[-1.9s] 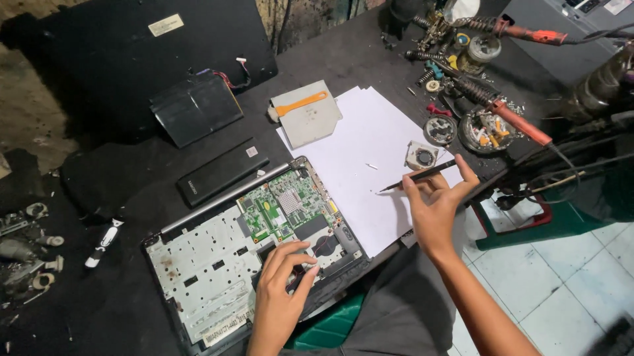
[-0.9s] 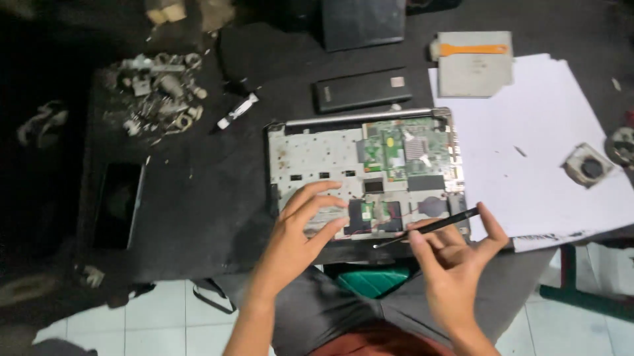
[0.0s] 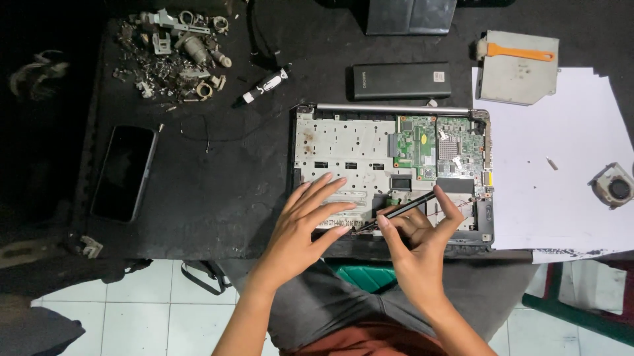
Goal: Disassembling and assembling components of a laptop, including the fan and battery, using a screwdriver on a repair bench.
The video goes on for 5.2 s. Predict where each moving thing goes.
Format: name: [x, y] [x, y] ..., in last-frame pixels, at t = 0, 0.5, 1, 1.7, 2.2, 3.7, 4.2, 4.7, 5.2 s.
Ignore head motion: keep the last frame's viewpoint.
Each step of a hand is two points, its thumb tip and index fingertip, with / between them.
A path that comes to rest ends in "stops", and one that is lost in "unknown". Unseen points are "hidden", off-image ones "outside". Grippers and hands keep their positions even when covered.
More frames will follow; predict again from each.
black precision screwdriver: [396, 212] [395, 212] [397, 213] [364, 237] [363, 240] [360, 237] [419, 216] [613, 226] [603, 207]
left hand: [347, 228]/[358, 205] [346, 228]/[358, 204] [348, 228]/[358, 204] [347, 230]/[359, 205] [346, 232]/[357, 205] [348, 230]/[359, 205] [347, 231]/[353, 201] [329, 242]/[310, 184] [432, 226]/[423, 212]
right hand: [384, 222]/[429, 188] [383, 221]/[429, 188] [384, 222]/[430, 191] [362, 242]/[373, 236] [355, 246]/[374, 245] [378, 235]/[369, 241] [397, 227]/[449, 200] [600, 227]/outside [586, 207]/[626, 188]

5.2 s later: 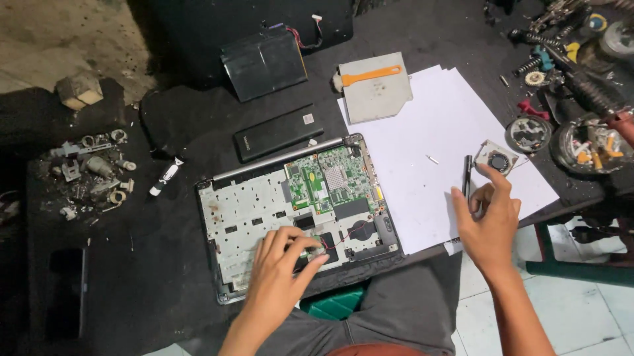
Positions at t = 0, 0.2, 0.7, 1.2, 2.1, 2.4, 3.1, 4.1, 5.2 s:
black laptop battery with red wires: [263, 65] [263, 65] [263, 65] [263, 65] [263, 65] [263, 65] [263, 65] [263, 65] [187, 41]
left hand: [324, 258]/[318, 246] [326, 254]/[319, 248] [321, 253]/[318, 250] [320, 254]/[318, 253] [309, 258]/[317, 238] [304, 261]/[312, 242] [289, 251]/[304, 246] [273, 236]/[283, 229] [146, 58]/[143, 66]
right hand: [457, 194]/[478, 169] [469, 193]/[481, 169] [334, 246]/[333, 244] [330, 256]/[332, 249] [365, 250]/[354, 233] [364, 234]/[351, 225] [313, 87]/[303, 85] [409, 217]/[417, 185] [381, 241]/[378, 218]

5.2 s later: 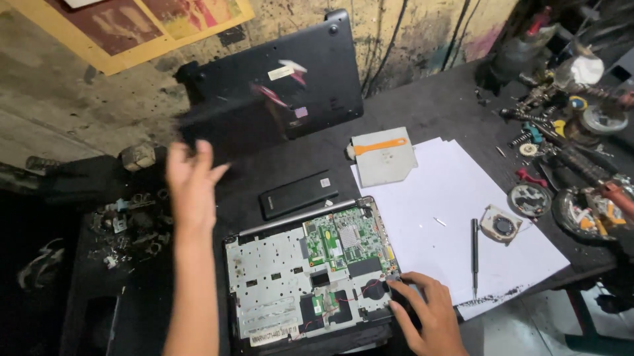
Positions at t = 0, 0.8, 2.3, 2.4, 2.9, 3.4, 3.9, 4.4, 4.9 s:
black laptop battery with red wires: [233, 129] [122, 340] [239, 285] [249, 234] [283, 194] [289, 200] stops
small silver laptop cooling fan: [501, 224] [501, 224] [501, 224] [501, 224] [513, 238] [435, 268] [367, 275] [366, 291] [365, 290]
left hand: [202, 143]/[198, 148] [84, 353]/[120, 316] [231, 299]/[210, 281] [221, 240]/[213, 235] [267, 201]/[268, 195] [293, 240]/[285, 223] [366, 319]/[362, 311] outside/[382, 327] outside/[381, 331]
right hand: [393, 303]/[390, 280] [364, 333]/[365, 291] [474, 267]/[481, 243] [496, 240]/[516, 209] [501, 255]/[530, 233] [431, 293]/[441, 256] [368, 301]/[366, 260] [368, 310]/[359, 276] [373, 308]/[356, 274]

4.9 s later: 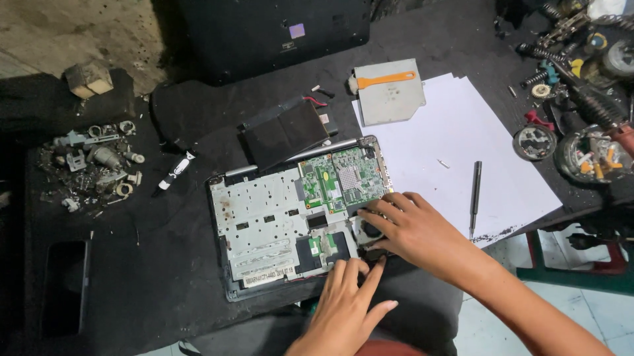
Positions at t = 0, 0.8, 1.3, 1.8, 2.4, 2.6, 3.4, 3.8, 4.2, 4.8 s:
left hand: [396, 304]/[384, 267] [391, 304]/[381, 265] [377, 270]/[382, 257] [378, 222]/[376, 205] [377, 224]/[382, 206] [377, 225]/[382, 205] [373, 226]/[379, 212] stops
right hand: [375, 246]/[360, 213] [375, 246]/[362, 216] [411, 210]/[407, 190] [394, 214]/[392, 209] [393, 212]/[393, 210] [393, 211]/[393, 211] [395, 217]/[389, 208] [401, 215]/[389, 204] [394, 209]/[391, 202] [397, 207]/[395, 205]

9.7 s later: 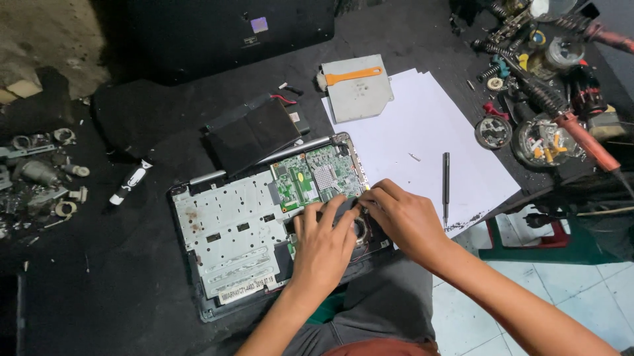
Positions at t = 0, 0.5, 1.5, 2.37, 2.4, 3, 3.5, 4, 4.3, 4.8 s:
black precision screwdriver: [446, 190] [446, 190] [451, 188] [462, 159] [461, 159] [406, 188] [395, 195] [396, 203] [396, 211] [399, 216]
left hand: [350, 227]/[354, 214] [350, 220]/[352, 209] [349, 217]/[351, 210] [345, 213]/[346, 207] [346, 213]/[346, 207] [362, 226]/[359, 207] [356, 224]/[354, 218] stops
right hand: [366, 205]/[364, 199] [370, 202]/[366, 195] [444, 179]/[460, 189] [455, 162]/[494, 137] [454, 162]/[493, 137] [392, 201]/[443, 156] [379, 210]/[430, 167] [373, 214]/[426, 187] [373, 220]/[429, 201] [374, 220]/[433, 213]

